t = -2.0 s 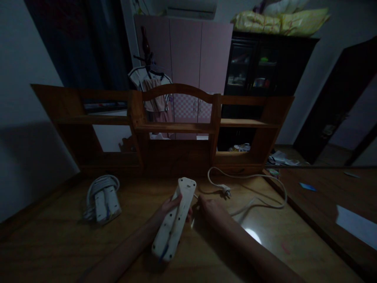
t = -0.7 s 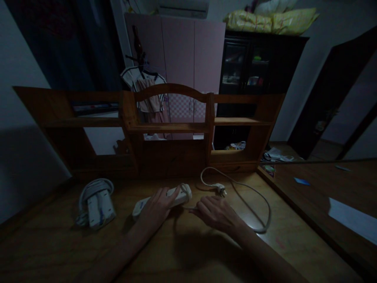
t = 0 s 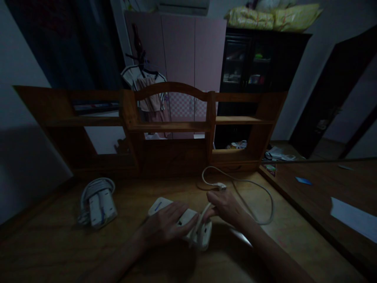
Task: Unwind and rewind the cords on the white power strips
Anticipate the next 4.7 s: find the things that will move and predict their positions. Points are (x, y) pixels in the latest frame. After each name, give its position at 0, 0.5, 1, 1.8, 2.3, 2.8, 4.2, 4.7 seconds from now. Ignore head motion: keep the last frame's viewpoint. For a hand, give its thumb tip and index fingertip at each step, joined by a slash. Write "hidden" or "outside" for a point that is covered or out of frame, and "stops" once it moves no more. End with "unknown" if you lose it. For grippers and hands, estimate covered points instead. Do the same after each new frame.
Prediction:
white power strip with cream cord: (180, 221) (181, 210) (173, 194) (176, 203) (177, 227) (188, 228) (164, 195) (174, 204)
left hand: (182, 222)/(197, 219) (180, 215)/(180, 194) (177, 196)/(170, 177) (186, 204)/(183, 189) (191, 228)/(199, 213) (195, 229)/(202, 222) unknown
right hand: (201, 216)/(211, 205) (197, 205)/(193, 205) (204, 207)/(198, 202) (197, 212)/(207, 223) (200, 217)/(209, 219) (202, 206)/(215, 206) (196, 201)/(202, 203) (201, 205)/(207, 205)

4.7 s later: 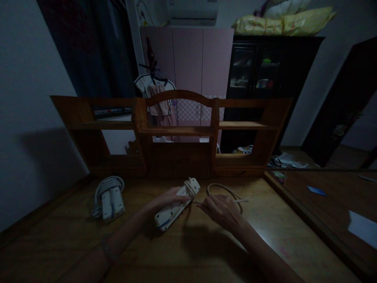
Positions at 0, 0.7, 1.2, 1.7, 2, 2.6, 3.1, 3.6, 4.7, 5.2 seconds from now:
white power strip with cream cord: (177, 204) (189, 210) (195, 215) (205, 227) (208, 229) (191, 192) (179, 193) (175, 192) (190, 203) (199, 216)
left hand: (190, 199)/(191, 196) (189, 217)/(202, 194) (196, 213)/(210, 203) (205, 225)/(214, 216) (204, 228)/(215, 217) (198, 200)/(190, 185) (184, 186)/(182, 183) (184, 186)/(179, 179) (194, 205)/(203, 189) (199, 213)/(205, 205)
right hand: (202, 207)/(207, 208) (205, 207)/(209, 211) (214, 199)/(218, 208) (214, 194)/(224, 209) (212, 189)/(221, 209) (210, 191)/(212, 194) (212, 189)/(213, 192) (207, 203)/(204, 197) (204, 206)/(210, 207) (207, 210)/(213, 205)

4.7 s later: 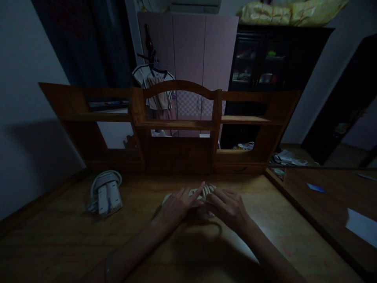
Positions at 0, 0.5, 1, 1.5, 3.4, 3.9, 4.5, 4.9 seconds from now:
white power strip with cream cord: (190, 199) (199, 212) (203, 225) (207, 230) (176, 185) (181, 187) (184, 193) (191, 202)
left hand: (194, 201)/(203, 185) (199, 209)/(205, 201) (201, 223)/(209, 217) (200, 227)/(202, 214) (188, 188)/(171, 169) (188, 189)/(181, 168) (190, 198)/(188, 186) (195, 210)/(197, 196)
right hand: (205, 202)/(210, 204) (207, 206)/(214, 202) (213, 213)/(220, 208) (218, 194)/(214, 196) (206, 195)/(209, 199) (190, 213)/(196, 218) (208, 211)/(202, 207) (205, 226)/(198, 229)

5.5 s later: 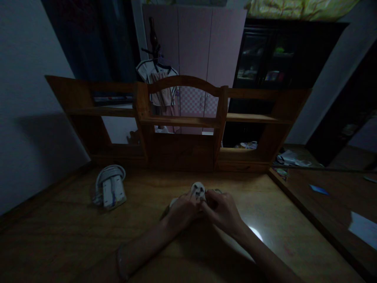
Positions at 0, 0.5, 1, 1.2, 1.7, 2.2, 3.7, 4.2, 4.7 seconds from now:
white power strip with cream cord: (196, 203) (206, 213) (200, 200) (200, 201) (200, 205) (200, 208) (218, 196) (238, 189) (235, 190)
right hand: (203, 204)/(205, 208) (214, 204)/(214, 202) (212, 193)/(208, 188) (211, 192)/(208, 189) (206, 195)/(204, 196) (206, 195)/(206, 200) (229, 185)/(224, 184) (243, 178)/(236, 181) (241, 186)/(238, 182)

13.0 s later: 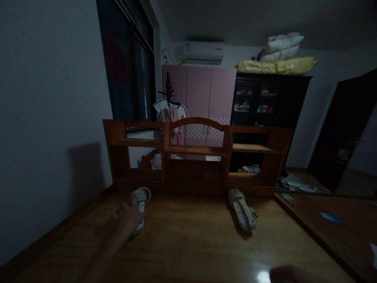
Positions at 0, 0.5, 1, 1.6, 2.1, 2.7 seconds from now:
white power strip with pale grey cord: (137, 211) (190, 208) (199, 205) (203, 210) (202, 215) (202, 213)
left hand: (144, 208)/(132, 196) (188, 219)/(188, 192) (191, 218)/(201, 201) (196, 223)/(208, 212) (198, 225)/(203, 202) (195, 223)/(195, 195)

